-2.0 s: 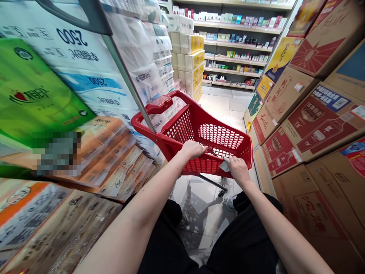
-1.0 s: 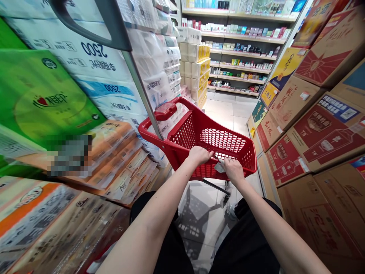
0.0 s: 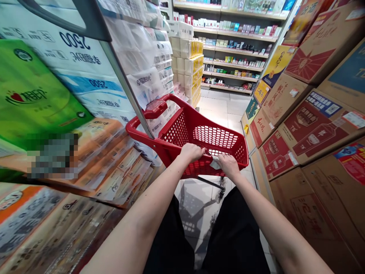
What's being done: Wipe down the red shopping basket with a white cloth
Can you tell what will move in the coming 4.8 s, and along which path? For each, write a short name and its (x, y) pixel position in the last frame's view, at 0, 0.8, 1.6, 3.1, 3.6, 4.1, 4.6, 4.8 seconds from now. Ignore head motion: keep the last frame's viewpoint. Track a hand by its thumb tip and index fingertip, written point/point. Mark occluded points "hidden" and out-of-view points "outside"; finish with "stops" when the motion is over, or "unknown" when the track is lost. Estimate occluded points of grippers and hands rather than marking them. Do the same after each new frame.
white cloth: (216, 163) (224, 161) (202, 158) (206, 157) (207, 156) (206, 158) (218, 159) (209, 159)
left hand: (205, 149)/(197, 154) (193, 144)/(185, 149) (192, 144)/(185, 148) (196, 144)/(188, 148) stops
right hand: (216, 161)/(220, 160) (222, 159)/(227, 159) (200, 156)/(206, 154) (203, 156)/(210, 154) (209, 157)/(209, 154) (202, 155)/(210, 154) (218, 152)/(220, 154) (208, 151)/(212, 154)

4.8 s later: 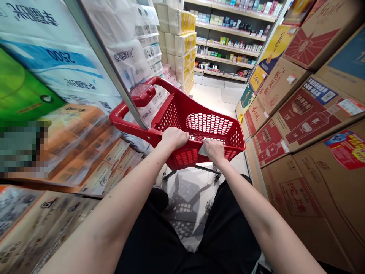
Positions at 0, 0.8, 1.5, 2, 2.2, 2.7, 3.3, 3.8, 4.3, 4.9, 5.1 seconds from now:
white cloth: (204, 149) (206, 151) (212, 150) (207, 151) (207, 151) (206, 149) (205, 149) (205, 150) (207, 151) (209, 151) (204, 149)
right hand: (203, 141)/(206, 143) (205, 143)/(205, 142) (210, 145)/(214, 146) (200, 144)/(206, 145) (199, 144)/(205, 147) (199, 144)/(207, 145) (207, 147)/(206, 141) (203, 146)/(210, 146) (204, 147)/(210, 147) (207, 147)/(213, 147) (201, 145)/(208, 145)

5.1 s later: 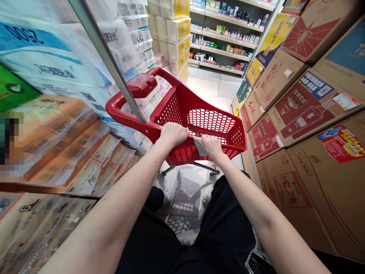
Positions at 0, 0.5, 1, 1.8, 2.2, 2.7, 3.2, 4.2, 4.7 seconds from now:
white cloth: (200, 145) (203, 145) (209, 144) (202, 142) (202, 144) (198, 141) (207, 142) stops
right hand: (196, 141)/(203, 140) (198, 140)/(206, 139) (205, 139)/(213, 139) (199, 134)/(202, 138) (201, 135)/(202, 138) (196, 133)/(199, 137) (206, 139)/(208, 137) (206, 137)/(211, 137) (199, 137)/(207, 138)

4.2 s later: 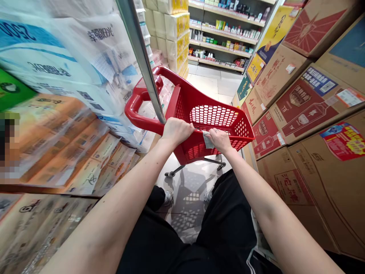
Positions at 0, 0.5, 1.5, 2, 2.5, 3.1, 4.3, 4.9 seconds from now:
white cloth: (208, 140) (208, 142) (211, 143) (214, 144) (214, 146) (210, 144) (198, 141) (216, 141)
left hand: (191, 124)/(184, 129) (190, 125)/(184, 129) (190, 126)/(183, 130) (191, 126)/(185, 130) (191, 126)/(184, 130) (190, 126)/(183, 130) (190, 126)/(183, 131) (194, 132)/(193, 133)
right hand: (206, 135)/(211, 136) (200, 136)/(207, 136) (212, 131)/(207, 134) (205, 143)/(210, 143) (204, 144)/(207, 143) (202, 143)/(209, 137) (192, 134)/(198, 134) (211, 136)/(217, 135)

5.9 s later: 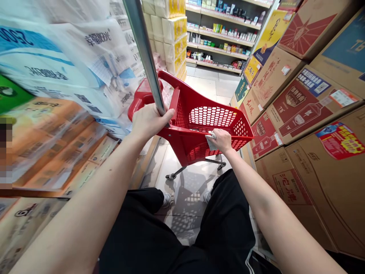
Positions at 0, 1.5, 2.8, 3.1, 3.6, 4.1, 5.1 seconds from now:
white cloth: (212, 142) (195, 140) (205, 141) (206, 140) (204, 142) (196, 139) (199, 139)
left hand: (172, 112)/(167, 117) (180, 112)/(175, 114) unknown
right hand: (206, 137)/(214, 136) (189, 130)/(192, 128) (203, 133)/(205, 129) (205, 134)/(205, 129) (203, 132)/(200, 126) (200, 133)/(197, 125) (205, 129)/(204, 132)

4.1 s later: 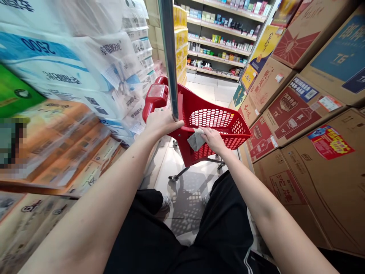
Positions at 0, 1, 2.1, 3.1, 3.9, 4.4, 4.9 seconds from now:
right hand: (200, 134)/(198, 127) (205, 130)/(204, 134) (201, 136)/(199, 127) (203, 137)/(201, 127) (201, 133)/(202, 128) (196, 134)/(203, 131) (204, 134)/(202, 127)

